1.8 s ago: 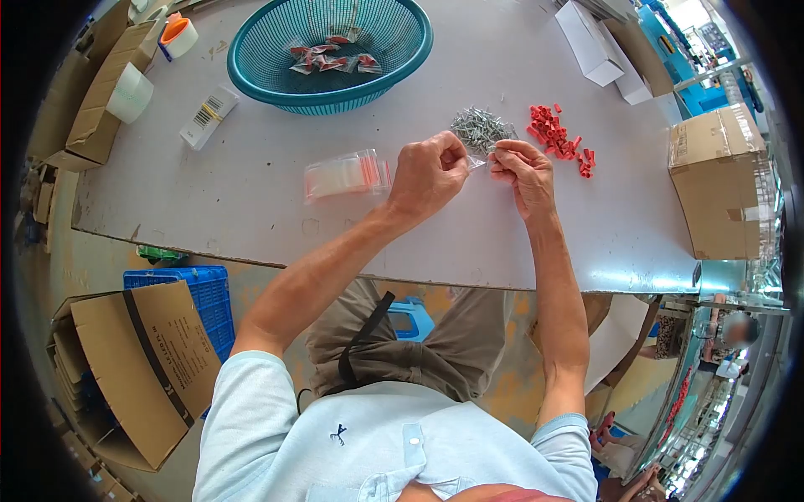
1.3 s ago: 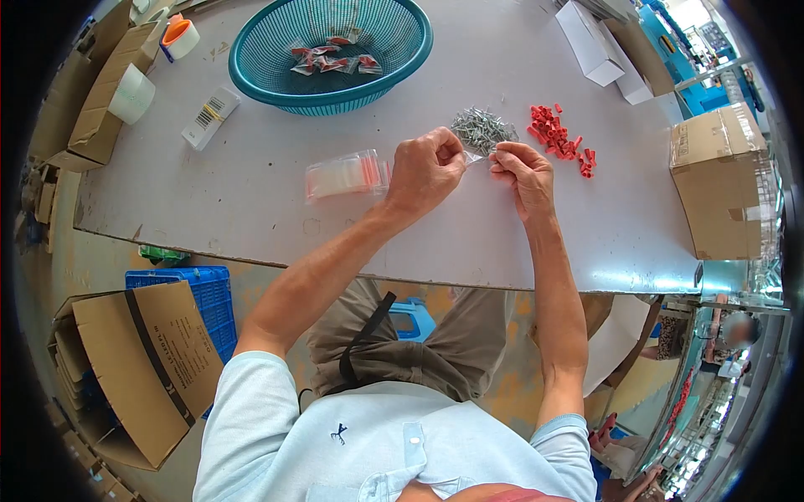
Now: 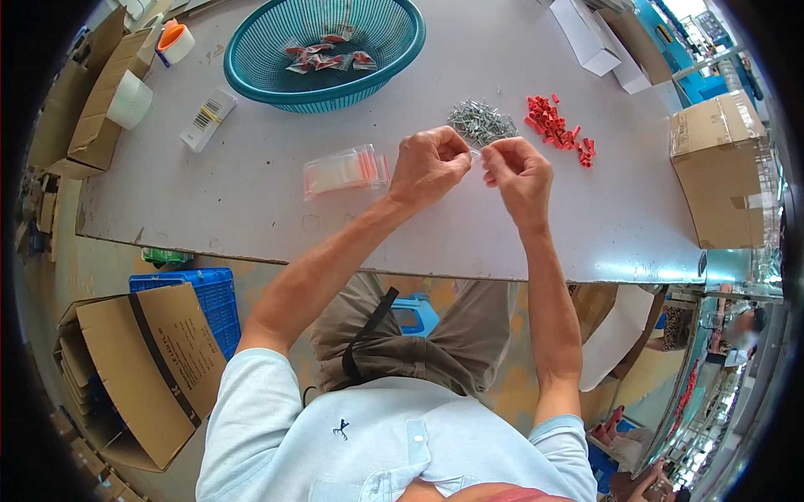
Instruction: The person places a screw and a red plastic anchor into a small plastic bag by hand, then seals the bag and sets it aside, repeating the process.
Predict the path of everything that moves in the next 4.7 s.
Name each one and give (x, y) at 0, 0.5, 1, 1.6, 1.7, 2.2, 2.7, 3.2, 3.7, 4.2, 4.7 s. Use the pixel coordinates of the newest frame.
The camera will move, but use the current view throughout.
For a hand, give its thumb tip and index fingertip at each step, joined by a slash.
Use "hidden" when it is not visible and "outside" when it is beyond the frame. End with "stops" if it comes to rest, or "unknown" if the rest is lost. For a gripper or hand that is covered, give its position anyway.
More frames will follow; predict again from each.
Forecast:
small clear zip bag: (475, 154) (457, 134) (464, 139) (478, 156) (475, 164) (487, 175) stops
red plastic anchors: hidden hidden hidden hidden hidden (589, 161) (585, 159) (593, 166) (561, 180) (486, 173) (488, 171)
left hand: (464, 154)/(465, 153) (451, 134)/(451, 134) (454, 140)/(451, 136) (471, 156)/(469, 157) (474, 162)/(472, 160) (478, 173)/(479, 171) (477, 169)/(480, 168) (475, 166)/(476, 165) (471, 162)/(470, 160) (478, 168)/(478, 167) (475, 168)/(477, 168)
right hand: (484, 152)/(486, 151) (483, 154)/(482, 146) (483, 149)/(483, 148) (488, 157)/(488, 150) (485, 161)/(487, 158) (597, 183)/(598, 179) (587, 168)/(585, 157) (587, 169)/(586, 164) (570, 182)/(567, 174) (490, 173)/(491, 163) (498, 177)/(498, 166)

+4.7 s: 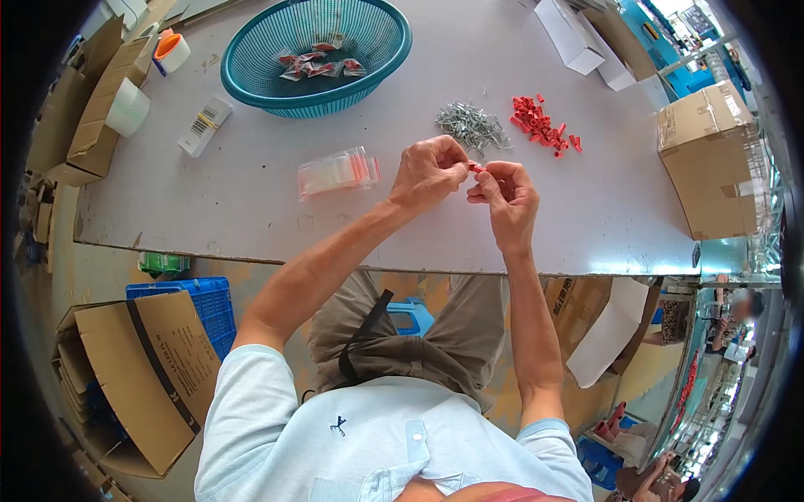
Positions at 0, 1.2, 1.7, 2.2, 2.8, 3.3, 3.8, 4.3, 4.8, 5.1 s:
small clear zip bag: (471, 167) (470, 180) (473, 191) (491, 189) (477, 193) (443, 197) (444, 188) (444, 189) (442, 181) (459, 192)
red plastic anchors: (475, 167) (478, 181) (472, 197) (494, 196) (485, 200) (476, 212) (477, 207) (477, 211) (472, 198) (479, 203)
left hand: (463, 165)/(464, 165) (469, 178)/(469, 177) (477, 183)/(472, 182) (482, 171)/(479, 165) (482, 187)/(484, 185) (479, 192)/(479, 189) (474, 183)/(472, 182) (480, 187)/(476, 186) (467, 179)/(468, 177) (473, 182)/(474, 181)
right hand: (484, 172)/(485, 162) (480, 185)/(483, 187) (483, 189)/(482, 185) (504, 188)/(504, 191) (495, 187)/(491, 186) (492, 196)/(491, 194) (493, 196)/(494, 196) (490, 198)/(491, 198) (494, 194)/(490, 191) (492, 188)/(487, 189)

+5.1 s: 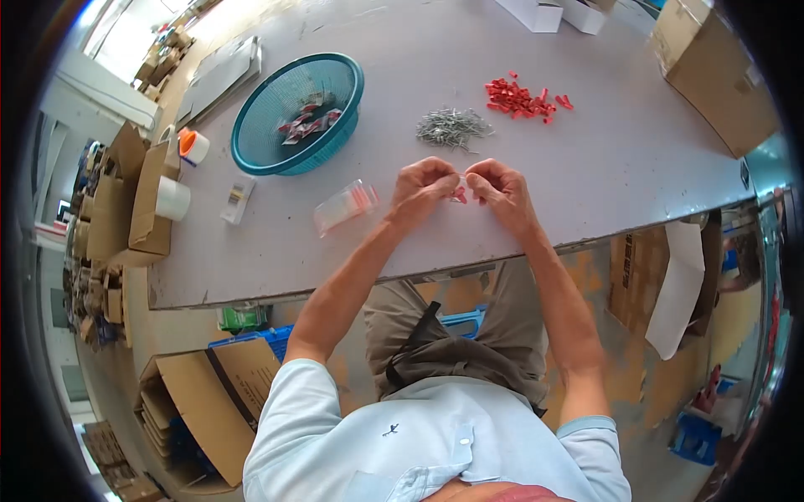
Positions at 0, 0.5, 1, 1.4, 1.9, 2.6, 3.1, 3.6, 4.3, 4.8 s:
small clear zip bag: (460, 191) (472, 194) (331, 90) (301, 136) stops
small clear zip bag: hidden hidden hidden hidden (364, 196) (411, 165) (458, 187) (479, 190) (467, 177) (465, 171)
red plastic anchors: (460, 195) (463, 199) (322, 98) hidden hidden hidden hidden hidden hidden hidden
left hand: (451, 178)/(454, 176) (453, 178)/(456, 175) (302, 88)/(310, 82) (347, 209)/(345, 195) (352, 219)/(352, 210) (351, 217)/(350, 204) (459, 198)/(459, 194) (474, 187)/(476, 182) (458, 173)/(454, 174) (468, 178)/(460, 179)
right hand: (468, 177)/(465, 179) (468, 179)/(468, 185) (468, 176)/(465, 180) (422, 184)/(422, 181) (366, 190)/(374, 193) (413, 175)/(415, 160) (480, 201)/(468, 172) (494, 193)/(491, 191) (480, 173)/(483, 175) (470, 169)/(467, 172)

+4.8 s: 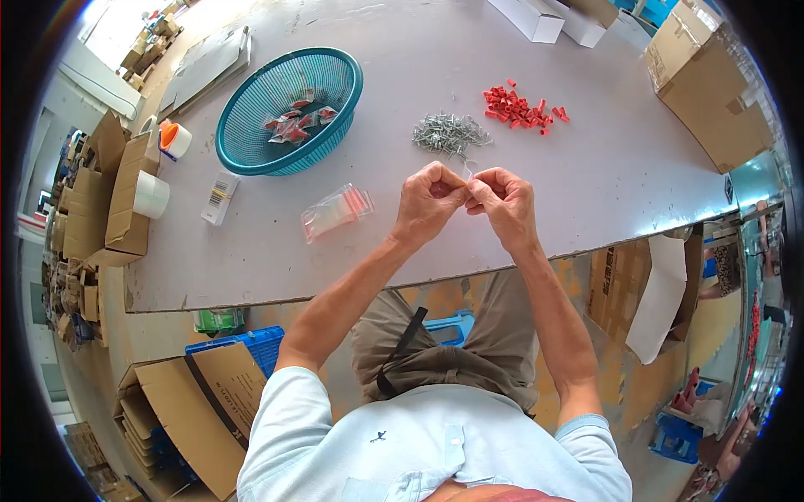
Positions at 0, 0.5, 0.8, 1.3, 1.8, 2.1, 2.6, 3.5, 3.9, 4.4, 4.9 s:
small clear zip bag: (467, 181) (465, 164) (465, 183) (470, 185) (465, 191) (456, 184) (449, 176) (436, 171) (437, 174) (438, 173) (434, 165)
small silver screw: hidden hidden hidden hidden hidden hidden (455, 141) (434, 168) (437, 174) hidden hidden
left hand: (470, 188)/(461, 188) (464, 181)/(464, 178) (458, 181)/(455, 182) (464, 183)/(464, 182) (447, 189)/(447, 187) (445, 183)/(443, 180) (439, 177)/(436, 174) (428, 169)/(427, 170) (432, 172)/(432, 173) (429, 176)/(433, 175) (425, 169)/(427, 167)
right hand: (473, 179)/(469, 182) (477, 183)/(484, 184) (471, 190)/(477, 191) (472, 197)/(477, 195) (498, 180)/(498, 166) (467, 158)/(454, 136) (456, 143)/(454, 138) (438, 170)/(439, 164) (440, 179)/(441, 173) (464, 168)/(466, 162) (478, 155)/(482, 151)

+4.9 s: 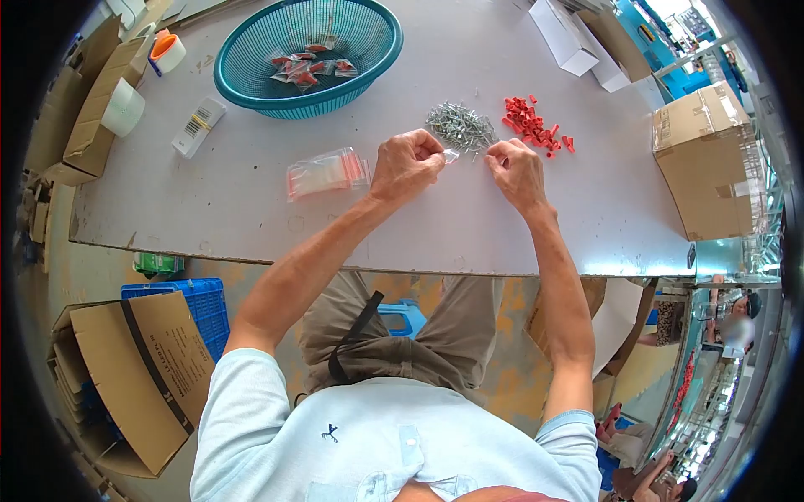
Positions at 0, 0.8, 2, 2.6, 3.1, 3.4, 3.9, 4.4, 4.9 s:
small clear zip bag: (450, 156) (453, 156) (461, 169) (462, 181) (467, 184) (466, 184) (455, 187) (456, 182) (459, 180)
red plastic anchors: hidden hidden (548, 164) (470, 180) (479, 189) (483, 194) (473, 193) stops
small silver screw: (485, 156) (456, 158) hidden hidden hidden hidden hidden hidden hidden
left hand: (440, 157)/(441, 155) (445, 161)/(445, 158) (453, 168)/(452, 168) (460, 179)/(461, 178) (461, 183)/(460, 184) (460, 183)/(460, 185) (455, 178)/(457, 178) stops
right hand: (489, 158)/(493, 155) (455, 162)/(457, 169) (543, 168)/(541, 165) (478, 175)/(471, 170) (480, 189)/(484, 189) (480, 194)/(486, 192) stops

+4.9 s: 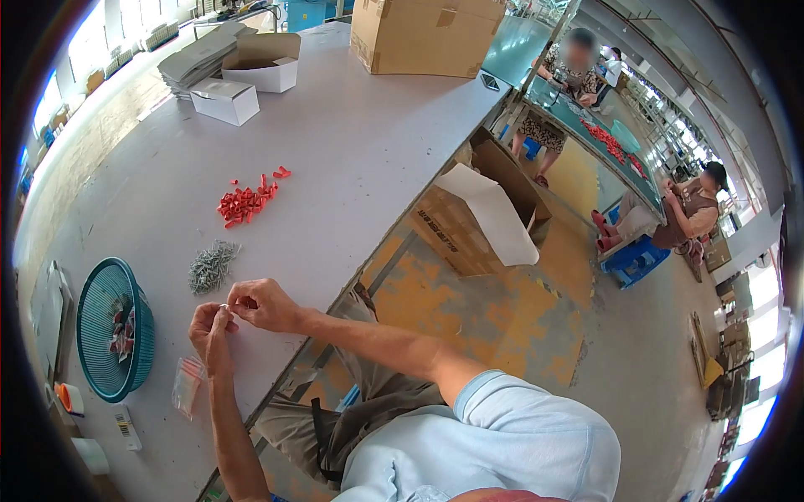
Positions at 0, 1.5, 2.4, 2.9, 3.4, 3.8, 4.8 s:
right hand: (237, 308)/(236, 305) (236, 306)/(236, 303) (281, 171)/(290, 158) (287, 183)/(292, 178) (292, 219)/(289, 213) (262, 262)/(266, 260) (264, 265)/(266, 261)

